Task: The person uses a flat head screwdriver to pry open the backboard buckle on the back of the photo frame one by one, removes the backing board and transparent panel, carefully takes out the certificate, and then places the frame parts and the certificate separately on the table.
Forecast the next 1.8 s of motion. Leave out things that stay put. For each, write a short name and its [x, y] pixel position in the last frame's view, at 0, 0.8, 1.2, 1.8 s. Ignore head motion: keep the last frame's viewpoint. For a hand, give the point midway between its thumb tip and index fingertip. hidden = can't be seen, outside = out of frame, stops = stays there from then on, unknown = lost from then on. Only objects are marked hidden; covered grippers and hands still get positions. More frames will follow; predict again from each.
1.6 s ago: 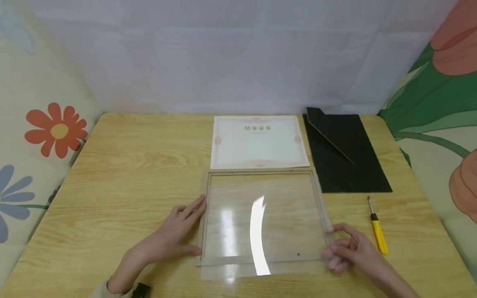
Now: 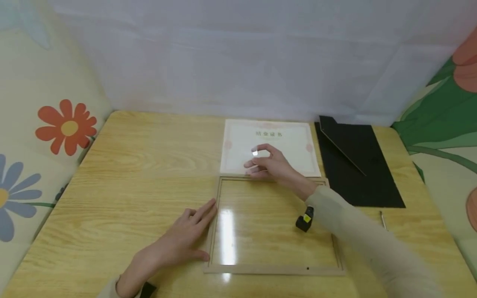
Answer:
transparent panel: [203, 147] [173, 144] [168, 144] [166, 144]
right hand: [236, 155] [199, 153] stops

